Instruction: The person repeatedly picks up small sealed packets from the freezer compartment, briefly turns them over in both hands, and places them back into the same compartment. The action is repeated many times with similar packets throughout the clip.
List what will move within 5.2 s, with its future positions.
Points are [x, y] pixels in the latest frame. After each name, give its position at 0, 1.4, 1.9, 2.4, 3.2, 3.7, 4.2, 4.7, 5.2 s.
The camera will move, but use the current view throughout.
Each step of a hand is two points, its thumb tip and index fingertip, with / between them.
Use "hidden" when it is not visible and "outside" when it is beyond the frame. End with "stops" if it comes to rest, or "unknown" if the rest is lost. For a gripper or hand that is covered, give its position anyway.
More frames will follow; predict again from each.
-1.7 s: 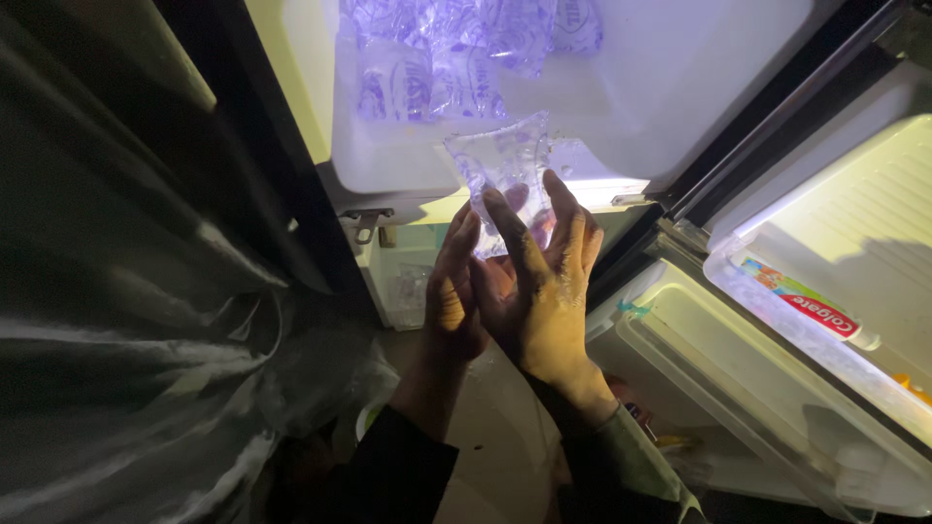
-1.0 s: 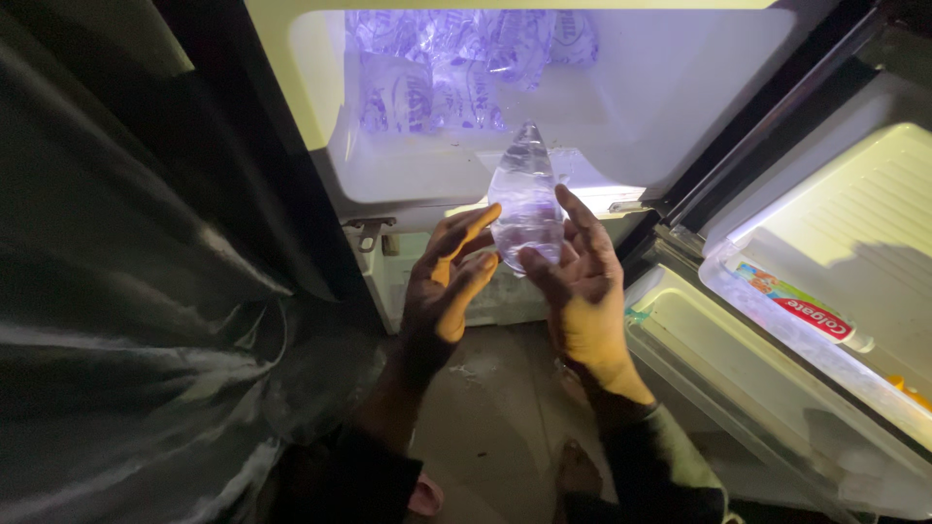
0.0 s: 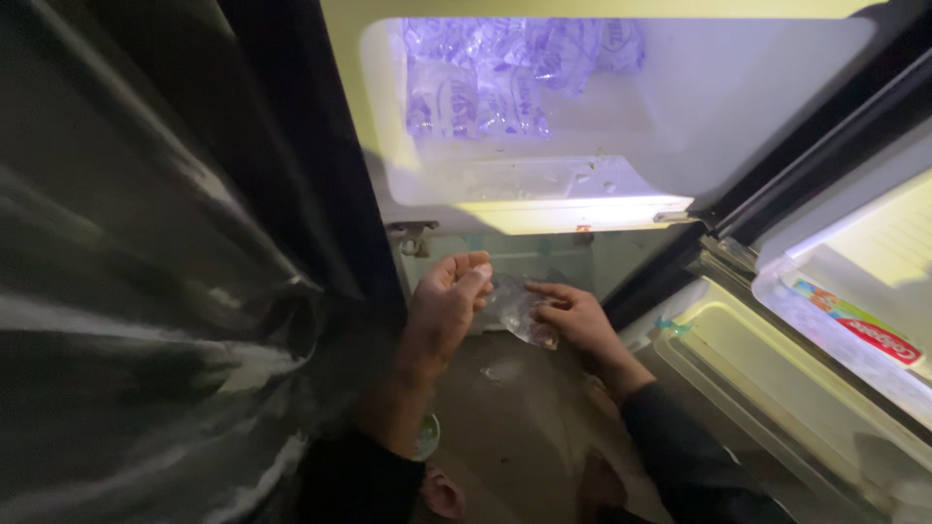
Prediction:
clear water sachet with purple print: [565, 57] [565, 57] [565, 57] [560, 39] [629, 102] [604, 183] [607, 186] [619, 182] [587, 195]
left hand: [486, 267]/[487, 258] [482, 247]/[481, 239] [494, 239]/[505, 236] [503, 232]/[506, 213] [532, 239]/[531, 216] [600, 280]/[590, 220] [609, 292]/[596, 221] [568, 252]/[555, 196] [548, 243]/[562, 202]
right hand: [537, 311]/[526, 283] [463, 287]/[461, 282] [592, 142]/[585, 133] [545, 61]/[600, 5] [626, 153]/[659, 103] [644, 226]/[611, 195] [647, 229]/[625, 187] [655, 229]/[666, 182] [559, 270]/[597, 203]

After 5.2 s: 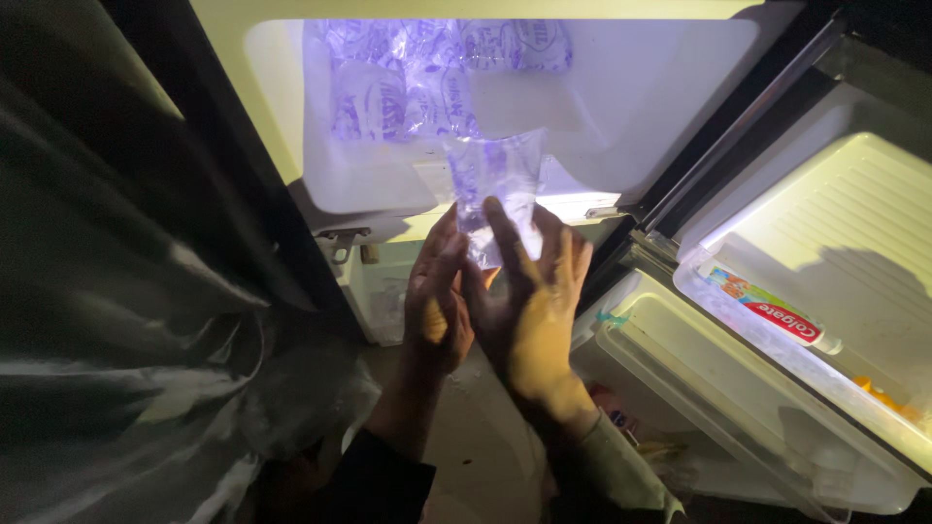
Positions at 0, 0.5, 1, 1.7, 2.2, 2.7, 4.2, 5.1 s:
clear water sachet with purple print: [495, 192] [489, 188] [512, 210] [513, 268] [486, 317] [467, 272] hidden hidden
clear water sachet with purple print: [438, 103] [438, 103] [438, 103] [438, 103] [438, 103] [438, 103] [438, 103] [437, 79]
left hand: [456, 239]/[472, 200] [452, 240]/[484, 206] [463, 264]/[479, 214] [410, 246]/[428, 234] [438, 260]/[445, 253] [433, 260]/[438, 254] [427, 240]/[435, 238] [429, 242]/[433, 235]
right hand: [466, 264]/[490, 198] [460, 272]/[481, 201] [498, 269]/[548, 191] [545, 293]/[525, 241] [497, 314]/[487, 300] [474, 272]/[476, 256] [424, 82]/[439, 38] [451, 67]/[438, 47]

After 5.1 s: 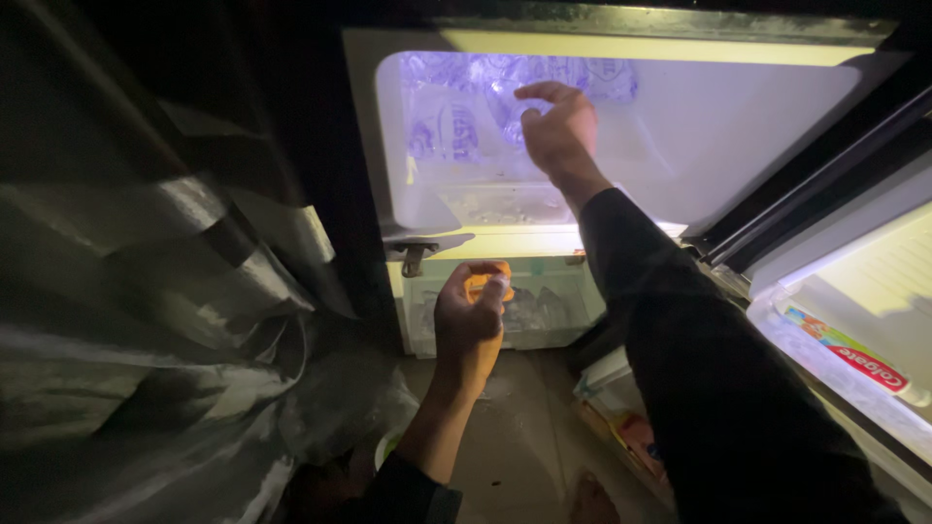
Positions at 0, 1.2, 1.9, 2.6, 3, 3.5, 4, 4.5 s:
clear water sachet with purple print: [508, 119] [580, 230] [610, 235] [542, 246] [561, 250] [595, 272] [559, 324] [481, 328]
left hand: [502, 280]/[504, 273] [576, 317]/[562, 255] [556, 303]/[538, 252] [513, 286]/[541, 252] [521, 288]/[540, 246] [533, 315]/[552, 281] [498, 299]/[506, 288] [460, 279]/[467, 276]
right hand: [529, 112]/[518, 93] [618, 278]/[590, 242] [631, 283]/[645, 245] [519, 323]/[526, 288] [537, 322]/[553, 284] [636, 318]/[643, 290] [597, 335]/[584, 319] [477, 322]/[476, 313]

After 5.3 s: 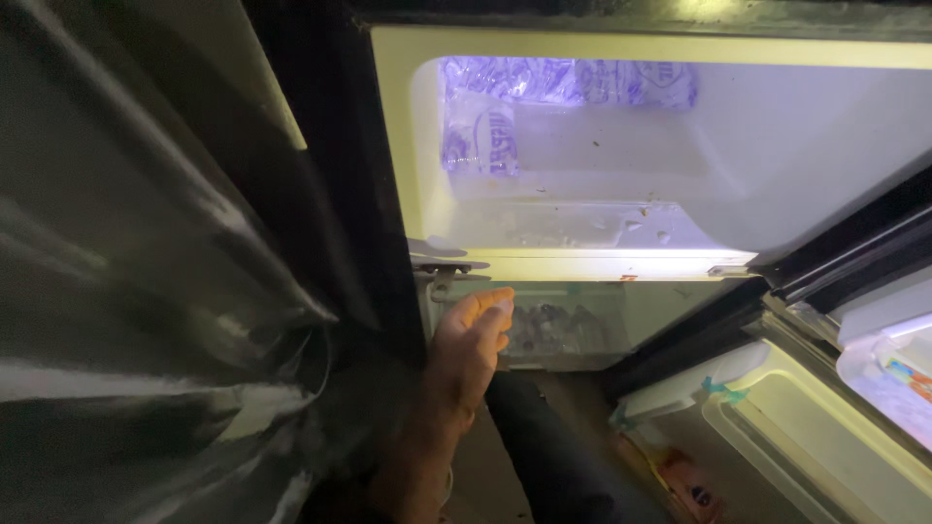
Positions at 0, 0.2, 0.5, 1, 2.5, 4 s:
clear water sachet with purple print: [479, 137] [479, 137] [479, 137] [479, 137] [642, 252] [596, 255]
left hand: [504, 298]/[511, 288] [503, 305]/[506, 296] [489, 288]/[503, 278] [500, 290]/[515, 284] [650, 365]/[641, 299] [587, 318]/[608, 291]
right hand: [446, 322]/[447, 319] [442, 324]/[441, 318] [508, 361]/[510, 355] [492, 180]/[492, 112] [739, 312]/[701, 266] [634, 367]/[636, 311]

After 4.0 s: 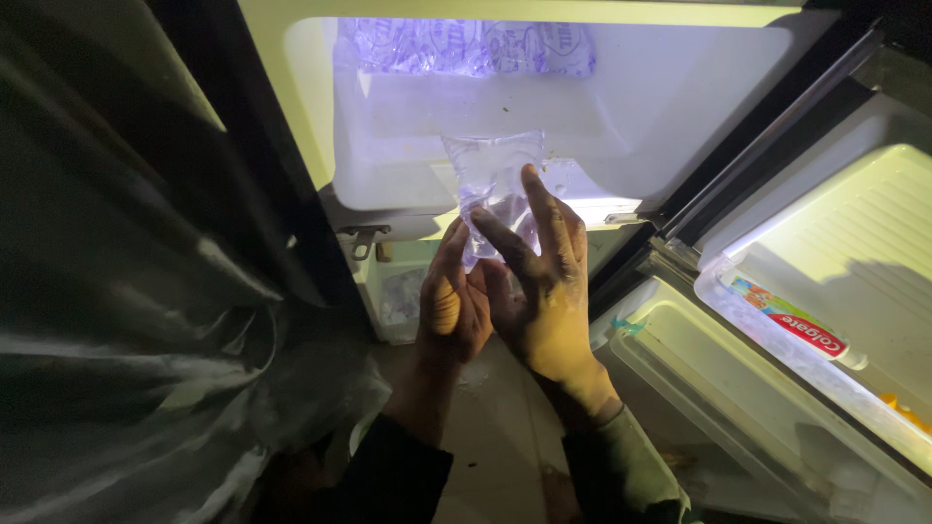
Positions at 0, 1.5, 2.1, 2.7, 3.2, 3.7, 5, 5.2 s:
clear water sachet with purple print: [495, 192] [471, 321] hidden hidden hidden hidden hidden hidden
clear water sachet with purple print: [456, 48] [456, 48] [456, 48] [456, 48] [456, 48] [442, 35] [540, 138] [544, 193]
left hand: [459, 233]/[480, 211] [423, 239]/[433, 234] [402, 225]/[416, 222] [409, 225]/[420, 225] [403, 212]/[417, 209] [413, 215]/[425, 209] [478, 240]/[479, 203] [494, 251]/[491, 198]
right hand: [492, 266]/[475, 211] [481, 312]/[474, 304] [441, 268]/[446, 263] [409, 272]/[402, 267] [476, 179]/[473, 176] [440, 76]/[420, 17] [559, 144]/[551, 119] [571, 218]/[574, 185]

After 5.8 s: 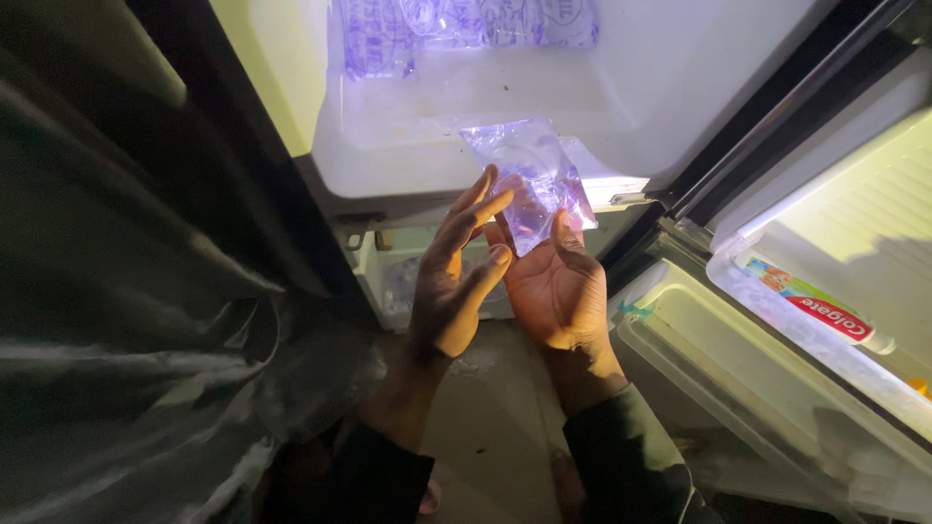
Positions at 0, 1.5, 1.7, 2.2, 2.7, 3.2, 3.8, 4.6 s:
clear water sachet with purple print: [530, 180] [457, 185] [472, 196] [496, 243] [487, 299] [479, 267] hidden hidden
left hand: [508, 252]/[507, 192] [436, 223]/[448, 185] [455, 226]/[442, 178] [455, 249]/[465, 233] [424, 242]/[433, 236] [427, 229]/[434, 222] [432, 229]/[437, 224] [386, 203]/[395, 197]
right hand: [566, 215]/[545, 185] [453, 281]/[485, 189] [472, 278]/[517, 168] [523, 287]/[529, 211] [507, 294]/[490, 264] [485, 262]/[482, 247] [455, 255]/[457, 252] [434, 106]/[424, 82]

